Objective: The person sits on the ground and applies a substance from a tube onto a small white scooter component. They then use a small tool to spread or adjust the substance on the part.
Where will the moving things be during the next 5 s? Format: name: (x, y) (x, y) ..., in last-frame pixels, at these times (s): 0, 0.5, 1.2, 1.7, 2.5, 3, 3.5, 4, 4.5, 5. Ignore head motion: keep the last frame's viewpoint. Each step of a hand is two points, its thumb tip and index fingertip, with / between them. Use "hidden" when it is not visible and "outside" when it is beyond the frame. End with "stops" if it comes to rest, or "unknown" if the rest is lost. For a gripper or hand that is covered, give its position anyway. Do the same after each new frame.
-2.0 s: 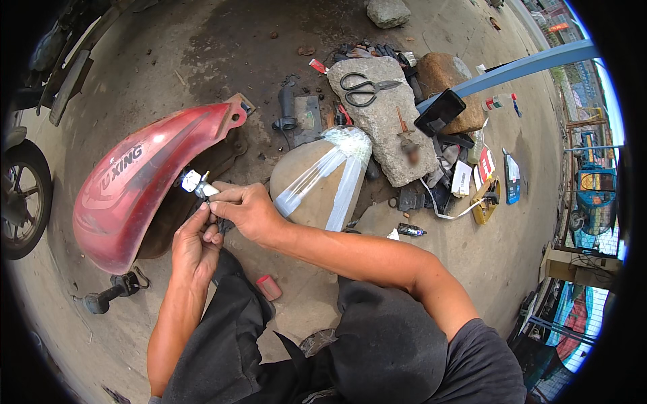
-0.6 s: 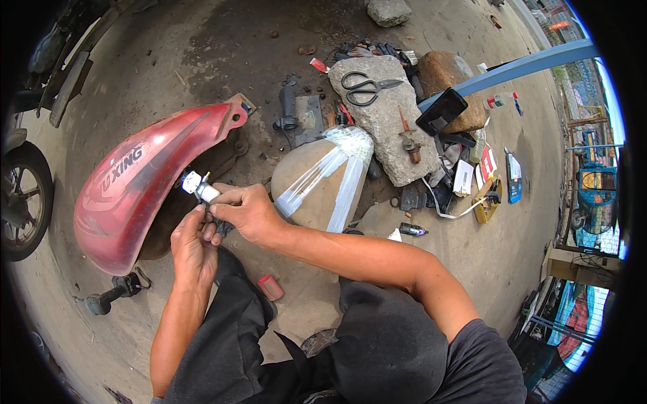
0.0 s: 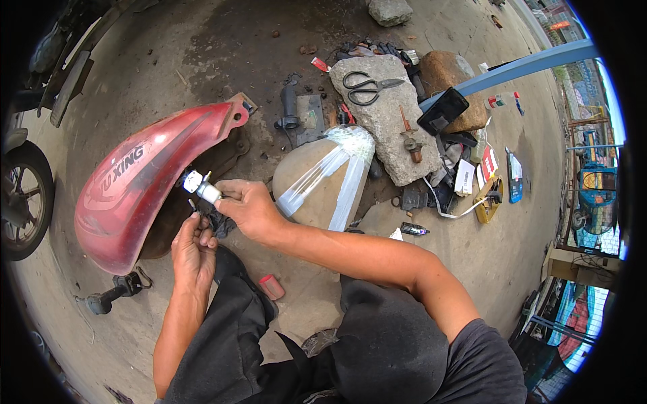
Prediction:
left hand: (193, 214)/(197, 219) (193, 215)/(198, 218) (193, 213)/(198, 216) (194, 212)/(198, 213) (199, 204)/(202, 207) (191, 196)/(195, 200) (186, 193)/(191, 196) (184, 190)/(192, 188) stops

